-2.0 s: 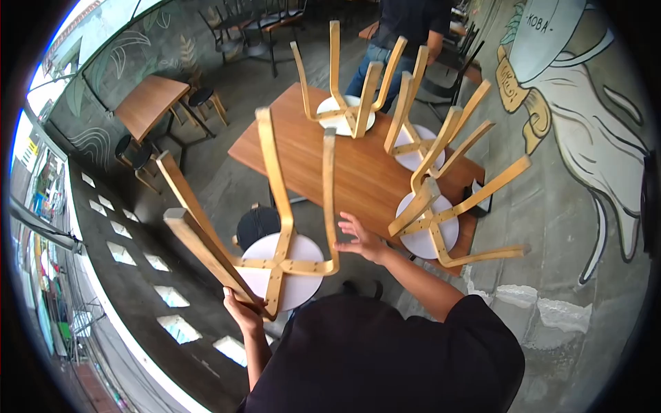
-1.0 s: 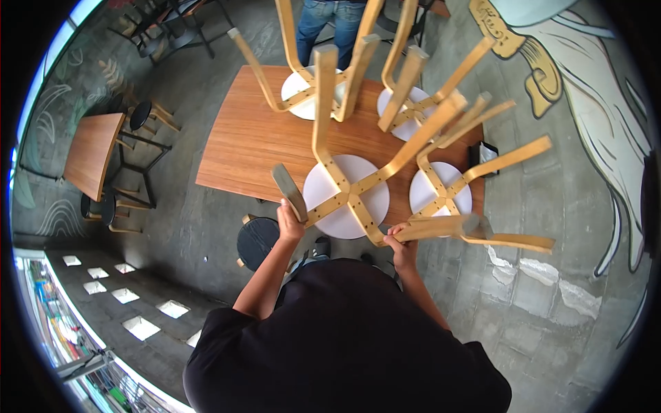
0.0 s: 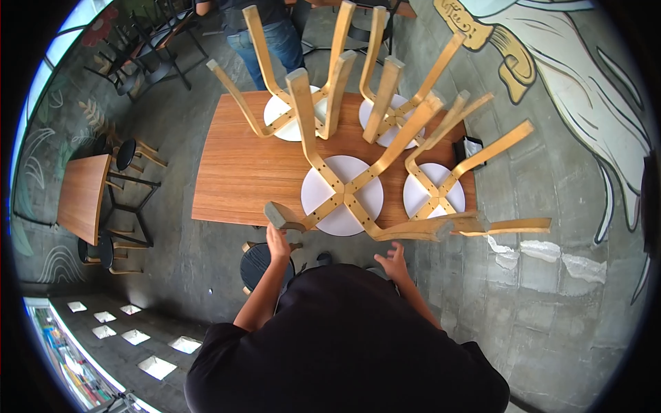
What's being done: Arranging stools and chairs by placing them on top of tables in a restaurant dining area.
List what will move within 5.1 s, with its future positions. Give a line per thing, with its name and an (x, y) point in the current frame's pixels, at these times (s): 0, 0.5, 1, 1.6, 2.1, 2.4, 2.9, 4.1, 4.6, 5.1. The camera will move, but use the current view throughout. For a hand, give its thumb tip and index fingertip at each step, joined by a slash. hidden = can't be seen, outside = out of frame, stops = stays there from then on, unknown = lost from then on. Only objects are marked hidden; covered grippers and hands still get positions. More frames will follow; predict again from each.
wooden stool with round black seat and white underside: (264, 268) (264, 268) (264, 268) (264, 268) (264, 268) (264, 268) (273, 272) (241, 319) (219, 261) (240, 204)
left hand: (270, 221)/(281, 221) (334, 262)/(318, 273) outside outside (278, 344)/(291, 356) (245, 353)/(256, 359) (324, 384)/(322, 384) (185, 351)/(198, 341) (163, 297)/(178, 287) (174, 227)/(187, 217)
right hand: (377, 254)/(391, 247) (398, 284)/(398, 287) (418, 292)/(418, 294) (421, 310)/(421, 313) (380, 302)/(382, 303) (314, 285)/(317, 285) (248, 250)/(256, 236) (249, 317)/(250, 307) (271, 296)/(274, 282) (262, 250)/(268, 245)

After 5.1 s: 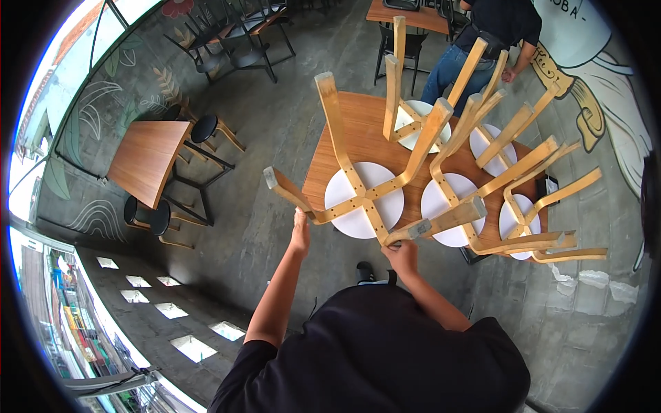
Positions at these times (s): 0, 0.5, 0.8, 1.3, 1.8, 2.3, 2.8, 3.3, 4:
wooden stool with round black seat and white underside: (364, 199) (367, 181) stops
left hand: (297, 207)/(306, 200) (292, 229)/(297, 218) (227, 298)/(230, 294) (181, 312)/(185, 309) (160, 294)/(165, 293) (151, 285)/(156, 285) (121, 271)/(125, 271) (124, 272)/(128, 273) (147, 286)/(150, 286)
right hand: (383, 247)/(389, 244) (385, 243)/(399, 237) (332, 261)/(332, 255) (225, 251)/(227, 248) (205, 240)/(209, 240) (189, 223)/(192, 223) (163, 229)/(165, 229) (178, 234)/(180, 234) (162, 208)/(167, 205)

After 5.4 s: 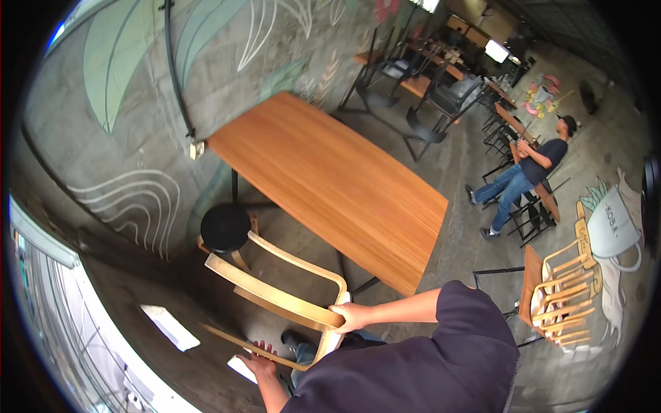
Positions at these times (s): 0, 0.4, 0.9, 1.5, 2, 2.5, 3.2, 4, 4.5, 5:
wooden stool with round black seat and white underside: (328, 336) (303, 309) (341, 241) (369, 238) (369, 231) stops
wooden stool with round black seat and white underside: (225, 227) (225, 227) (225, 227) (225, 227) (225, 227) (225, 227) (228, 234) (240, 249) (247, 252) (242, 278)
left hand: (235, 353)/(255, 342) (209, 325)/(234, 317) (299, 255)/(307, 240) (335, 245)/(339, 230) (343, 233)/(346, 217) (299, 237)/(295, 222) (205, 228)/(199, 222) (222, 241)/(216, 240) (245, 255)/(239, 249) (228, 298)/(222, 289)
right hand: (336, 332)/(332, 313) (342, 319)/(349, 306) (367, 294)/(373, 284) (379, 290)/(389, 284) (384, 280)/(393, 275) (375, 293)/(390, 290) (293, 306)/(289, 307) (292, 334)/(291, 338) (319, 353)/(319, 350) (320, 301)/(320, 307)

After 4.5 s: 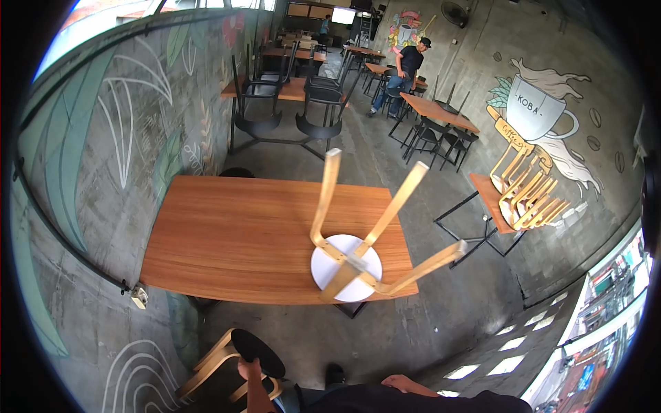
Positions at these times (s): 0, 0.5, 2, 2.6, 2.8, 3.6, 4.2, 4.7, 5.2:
wooden stool with round black seat and white underside: (255, 354) (286, 389) (206, 280) (212, 262) stops
left hand: (257, 359)/(247, 357) outside/(280, 411) (172, 298)/(159, 284) (173, 280)/(165, 269) (171, 281)/(168, 281) (169, 284)/(161, 277) (172, 284)/(163, 276) (207, 369)/(202, 362) (291, 335)/(288, 336)
right hand: (384, 384)/(381, 383) (352, 351)/(355, 355) (234, 289)/(244, 289) (229, 289)/(242, 284) (244, 300)/(263, 287) (325, 270)/(334, 268) (321, 269)/(336, 266) (309, 271)/(332, 267) (384, 361)/(382, 361)

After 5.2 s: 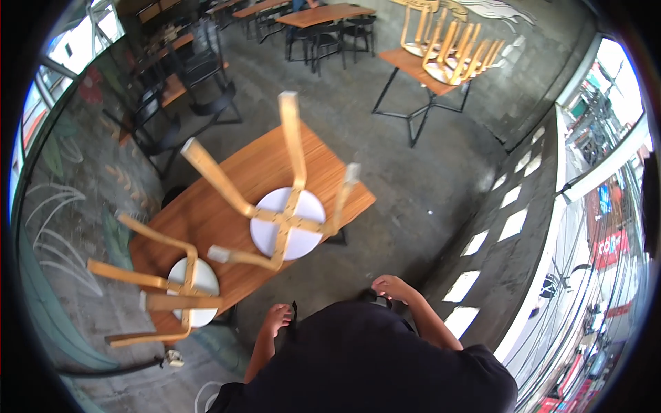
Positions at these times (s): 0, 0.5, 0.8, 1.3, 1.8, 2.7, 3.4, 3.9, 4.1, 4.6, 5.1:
left hand: (288, 306)/(288, 307) (397, 220)/(397, 222) (412, 173)/(412, 177) (397, 126)/(396, 131) (372, 120)/(371, 123) (300, 107)/(301, 110) (257, 88)/(258, 90) (234, 98)/(235, 100) (219, 108)/(220, 110) (195, 135)/(196, 136) (240, 128)/(240, 127)
right hand: (375, 287)/(376, 286) (452, 246)/(449, 247) (457, 217)/(454, 219) (451, 151)/(449, 152) (415, 97)/(414, 100) (329, 68)/(329, 71) (277, 63)/(278, 66) (235, 70)/(236, 73) (222, 82)/(224, 84) (181, 109)/(183, 111) (161, 187)/(163, 186)

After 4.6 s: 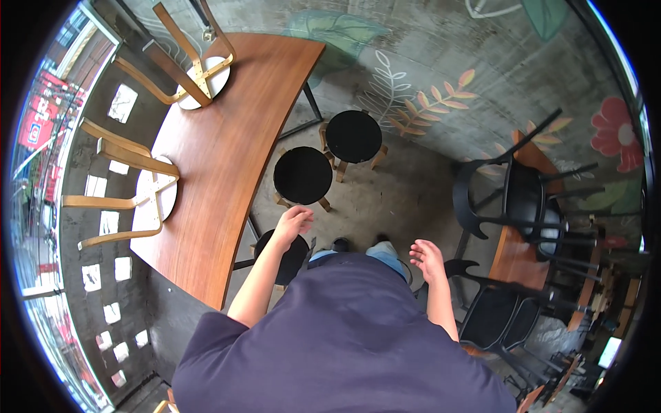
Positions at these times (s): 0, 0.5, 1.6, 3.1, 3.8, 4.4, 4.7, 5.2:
wooden stool with round black seat and white underside: (353, 136) (353, 136) (373, 150) (318, 65) (274, 68) (269, 72) stops
left hand: (310, 213)/(313, 214) (299, 275)/(303, 277) (370, 244)/(372, 245) (313, 74)/(291, 76) (289, 88)/(278, 86) (284, 90)/(275, 90) stops
right hand: (420, 242)/(418, 242) (377, 132)/(379, 136) (383, 120)/(387, 124) (356, 57)/(352, 52) (317, 63)/(312, 57) (310, 65)/(304, 59) stops

